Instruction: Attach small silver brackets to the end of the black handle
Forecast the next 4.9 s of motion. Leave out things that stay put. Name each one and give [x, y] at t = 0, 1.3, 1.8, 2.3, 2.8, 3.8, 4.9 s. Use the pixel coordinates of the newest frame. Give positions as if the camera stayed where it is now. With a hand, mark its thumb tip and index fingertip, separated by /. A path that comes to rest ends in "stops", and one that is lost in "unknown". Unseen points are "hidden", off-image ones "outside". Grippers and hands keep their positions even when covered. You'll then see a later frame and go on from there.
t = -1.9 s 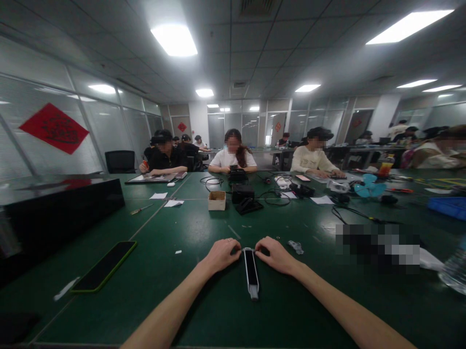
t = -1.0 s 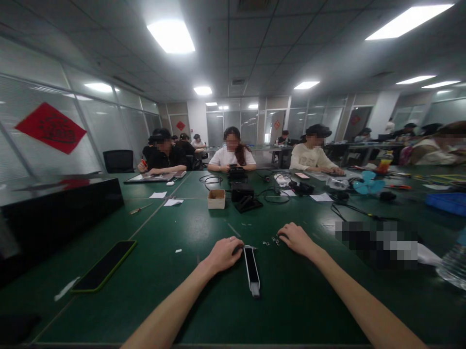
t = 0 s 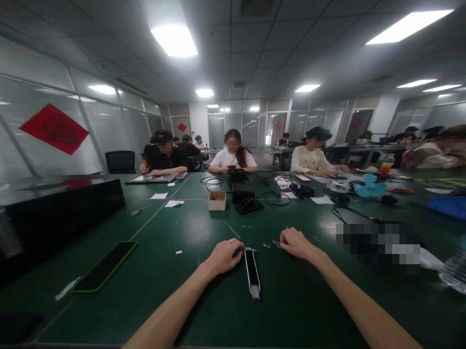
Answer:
right hand: [281, 242]/[283, 245] [252, 251]/[252, 250] [259, 250]/[255, 247] [257, 252]/[256, 252] [260, 249]/[258, 247] [280, 240]/[279, 243] [279, 246]/[279, 247]

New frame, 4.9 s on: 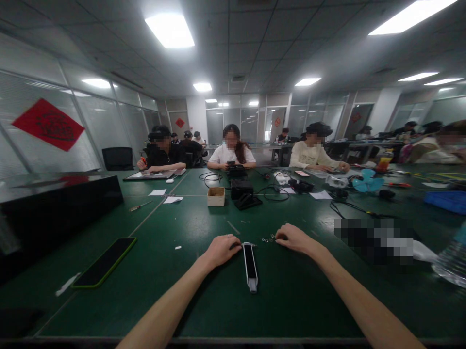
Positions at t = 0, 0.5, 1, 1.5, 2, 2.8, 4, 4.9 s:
right hand: [277, 241]/[277, 241] [279, 242]/[280, 244] [278, 239]/[282, 242] [277, 236]/[280, 238] [277, 240]/[278, 243] [274, 235]/[276, 238] [256, 243]/[256, 246] [256, 247]/[254, 247]

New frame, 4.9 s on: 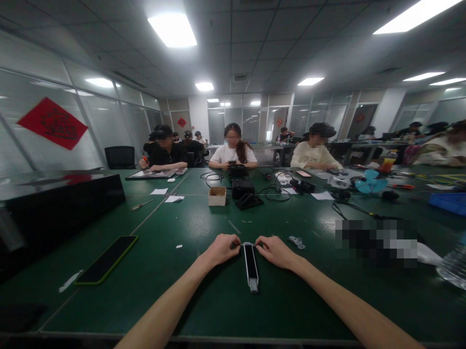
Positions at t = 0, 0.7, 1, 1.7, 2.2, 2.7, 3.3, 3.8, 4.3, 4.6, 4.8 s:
left hand: [239, 248]/[240, 246] [240, 248]/[242, 246] [240, 248]/[242, 245] [240, 248]/[242, 246] [240, 248]/[242, 246] [244, 246]/[245, 241] stops
right hand: [257, 247]/[255, 247] [281, 227]/[291, 234] [286, 228]/[291, 233] [277, 235]/[274, 236] [277, 231]/[277, 234] [261, 235]/[260, 239] [250, 244]/[249, 250] stops

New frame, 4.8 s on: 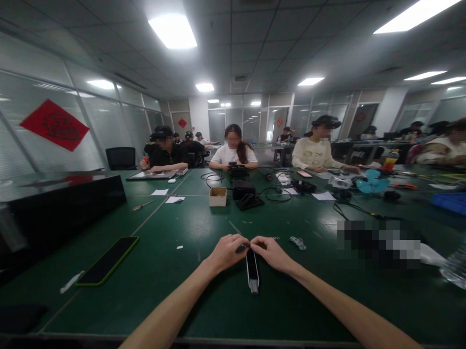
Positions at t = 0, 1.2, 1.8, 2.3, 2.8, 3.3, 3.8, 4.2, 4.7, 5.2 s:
left hand: [246, 248]/[249, 246] [240, 249]/[242, 247] [242, 248]/[244, 247] [243, 248]/[244, 244] [242, 246]/[242, 241] [241, 242]/[243, 236] [250, 247]/[249, 245] [249, 247]/[250, 245] [237, 247]/[238, 244] [238, 249]/[240, 246]
right hand: [250, 245]/[248, 249] [261, 247]/[260, 248] [273, 233]/[272, 235] [279, 238]/[278, 240] [278, 235]/[278, 239] [270, 231]/[269, 235] [252, 243]/[250, 248] [251, 244]/[250, 248] [260, 243]/[259, 245] [259, 247]/[259, 248]

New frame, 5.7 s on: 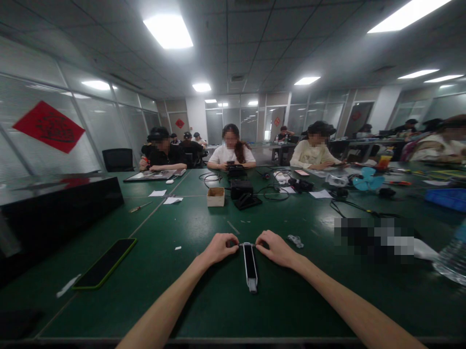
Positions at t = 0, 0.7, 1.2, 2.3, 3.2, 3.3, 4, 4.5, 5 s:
small silver bracket: [293, 238] [293, 238] hidden [245, 246] [232, 246] [233, 246] [237, 248] [237, 250] hidden
left hand: [237, 248]/[239, 246] [241, 248]/[242, 244] [240, 247]/[241, 243] [246, 243]/[245, 238] [232, 241]/[233, 241] [233, 241]/[233, 242] [237, 244]/[236, 243] [235, 246]/[236, 245] [237, 249]/[238, 248]
right hand: [257, 246]/[257, 247] [257, 245]/[256, 246] [285, 235]/[289, 236] [256, 245]/[250, 246] [259, 245]/[258, 246] [258, 245]/[257, 246] [258, 247]/[257, 248] [261, 242]/[260, 243] [294, 234]/[298, 236]

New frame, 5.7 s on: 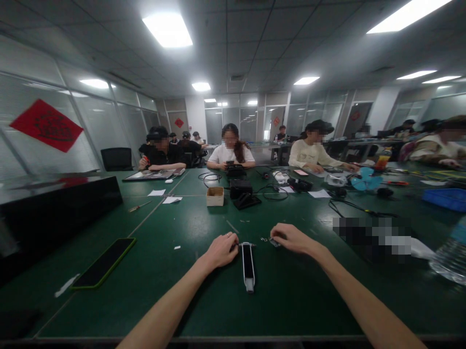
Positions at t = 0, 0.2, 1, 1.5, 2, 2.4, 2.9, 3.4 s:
small silver bracket: [275, 242] [263, 249] [259, 250] stops
right hand: [275, 237]/[274, 240] [263, 243]/[261, 246] [257, 246]/[254, 244] [255, 247]/[253, 245] [270, 237]/[266, 233] [266, 241]/[265, 241] [261, 244]/[259, 245] [259, 248]/[255, 248]

